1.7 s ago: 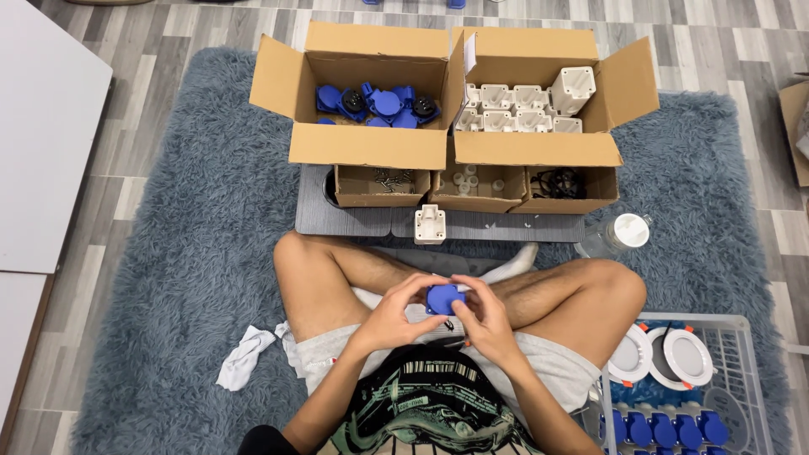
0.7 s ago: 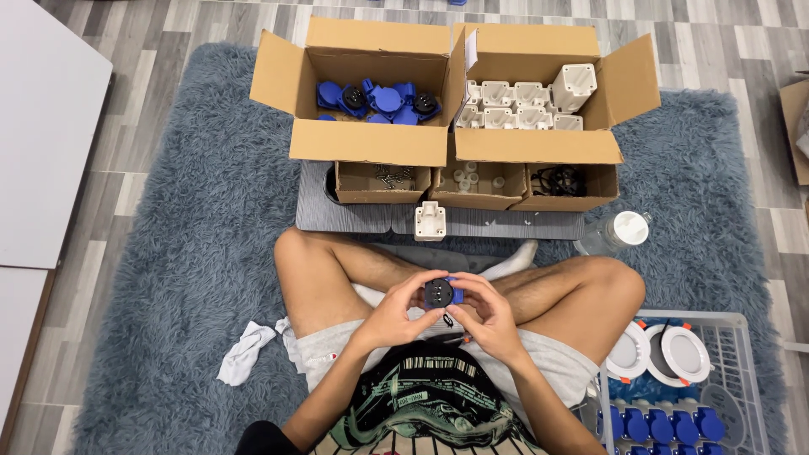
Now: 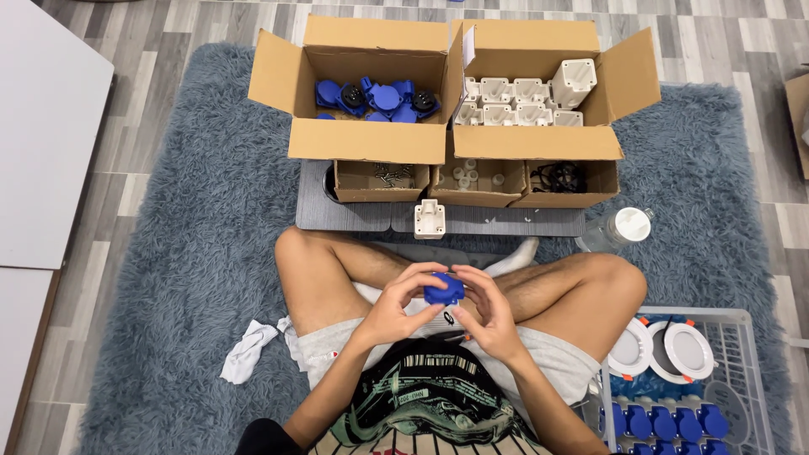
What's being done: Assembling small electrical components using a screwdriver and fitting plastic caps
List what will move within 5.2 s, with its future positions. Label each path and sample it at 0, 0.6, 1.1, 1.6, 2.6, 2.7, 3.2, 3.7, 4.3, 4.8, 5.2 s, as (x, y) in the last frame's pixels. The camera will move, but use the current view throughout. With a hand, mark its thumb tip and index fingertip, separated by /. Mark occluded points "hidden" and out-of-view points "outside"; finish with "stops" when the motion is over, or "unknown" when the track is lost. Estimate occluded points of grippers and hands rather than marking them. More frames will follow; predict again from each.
blue socket cap with black insert: (444, 289) (413, 184) hidden hidden hidden hidden hidden hidden hidden hidden hidden
white plastic socket housing: (430, 220) (430, 220) (430, 220) (430, 220) (430, 220) (428, 214) (429, 213) (431, 203) (433, 210) stops
left hand: (443, 308)/(448, 285) (423, 204)/(410, 174) (399, 150)/(397, 134) (408, 228)/(408, 217) (452, 235)/(417, 196) (449, 232)/(419, 198) (443, 230)/(422, 196) (440, 221)/(422, 190) (442, 230)/(426, 197) (443, 233)/(429, 200) (442, 237)/(429, 203)
right hand: (451, 307)/(455, 273) (454, 327)/(448, 299) outside/(498, 453) outside (474, 231)/(481, 213) (474, 231)/(481, 213) (474, 227)/(490, 207) (478, 222)/(493, 204) (475, 225)/(475, 223) (483, 225)/(481, 225) (485, 224)/(482, 220)

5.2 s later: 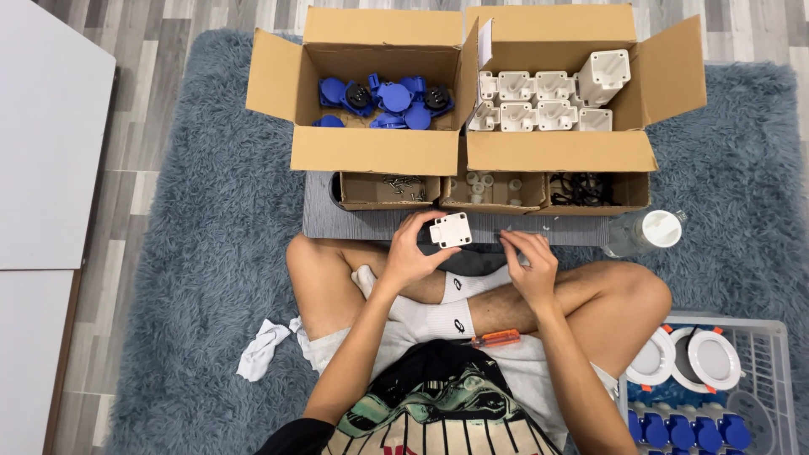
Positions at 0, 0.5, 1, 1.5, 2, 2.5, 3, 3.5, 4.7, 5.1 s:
white plastic socket housing: (450, 230) (449, 231) (449, 228) (443, 229) (440, 232) (441, 232) (442, 234) (441, 238) (438, 244) (438, 246)
small metal screw: (499, 234) (496, 235) (483, 230) hidden hidden hidden hidden hidden hidden hidden
left hand: (457, 252)/(444, 216) (456, 252)/(442, 216) (455, 249)/(441, 214) (450, 248)/(442, 212) (449, 252)/(441, 215) (451, 251)/(442, 215) (450, 255)/(444, 215) (438, 258)/(443, 217) stops
right hand: (504, 237)/(501, 235) (504, 238)/(500, 237) (490, 232)/(488, 228) (449, 216)/(444, 214) (448, 218)/(442, 217) (449, 220)/(443, 219) (451, 220)/(443, 218) (455, 227)/(450, 223) (447, 229)/(442, 231) (447, 230)/(441, 232)

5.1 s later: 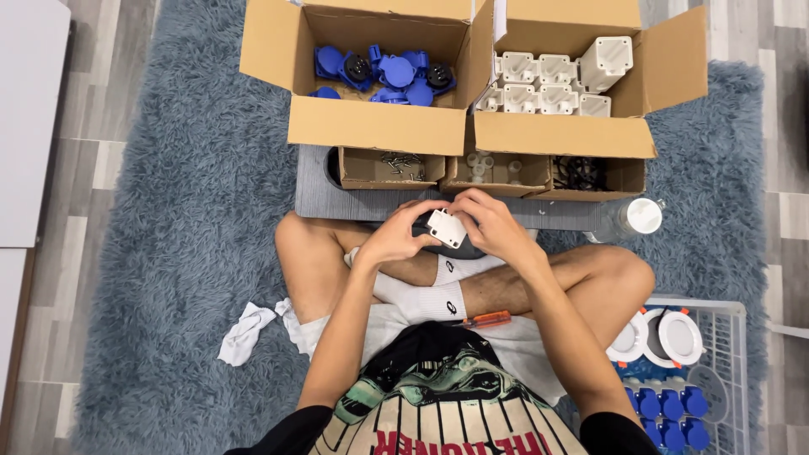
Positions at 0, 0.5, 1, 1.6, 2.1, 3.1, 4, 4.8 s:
white plastic socket housing: (446, 229) (446, 228) (447, 227) (447, 226) (448, 226) (447, 226) (447, 222) (448, 211)

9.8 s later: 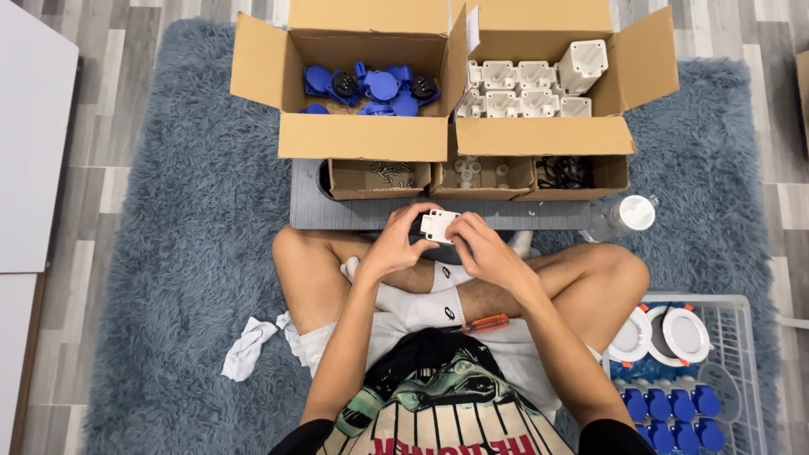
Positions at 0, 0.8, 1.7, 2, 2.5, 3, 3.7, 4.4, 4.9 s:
white plastic socket housing: (440, 226) (438, 225) (437, 187) (441, 229) (442, 222) (441, 235) (461, 200) (503, 250) (482, 255)
left hand: (439, 249)/(438, 209) (438, 249)/(437, 207) (436, 212)/(434, 168) (438, 253)/(437, 212) (444, 246)/(435, 203) (413, 215)/(441, 204) (398, 197)/(421, 179) (388, 231)/(400, 225) (410, 223)/(404, 223)
right hand: (454, 236)/(450, 241) (452, 243)/(448, 243) (450, 208)/(450, 199) (454, 245)/(452, 244) (467, 230)/(464, 206) (426, 250)/(425, 221) (467, 208)/(475, 179) (520, 258)/(517, 235) (501, 261)/(495, 238)

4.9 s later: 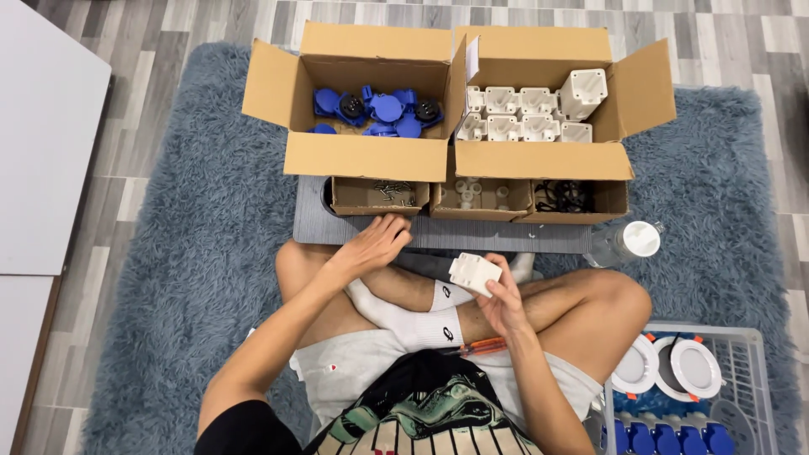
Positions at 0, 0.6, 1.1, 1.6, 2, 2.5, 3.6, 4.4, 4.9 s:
white plastic socket housing: (475, 274) (475, 272) (474, 272) (453, 281) (425, 291) (394, 289) (440, 281) (448, 289) (454, 285)
left hand: (402, 239)/(397, 240) (392, 230)/(394, 231) (390, 229)/(388, 226) (445, 291)/(447, 259) (410, 283)/(419, 266) (365, 264)/(410, 278) (418, 282)/(435, 252) (444, 296)/(446, 265) (453, 314)/(448, 260)
right hand: (493, 281)/(489, 258) (492, 281)/(486, 258) (493, 280)/(486, 257) (448, 303)/(468, 265) (449, 325)/(459, 283) (445, 323)/(445, 304) (446, 306)/(446, 267) (451, 315)/(449, 298) (463, 300)/(466, 271)

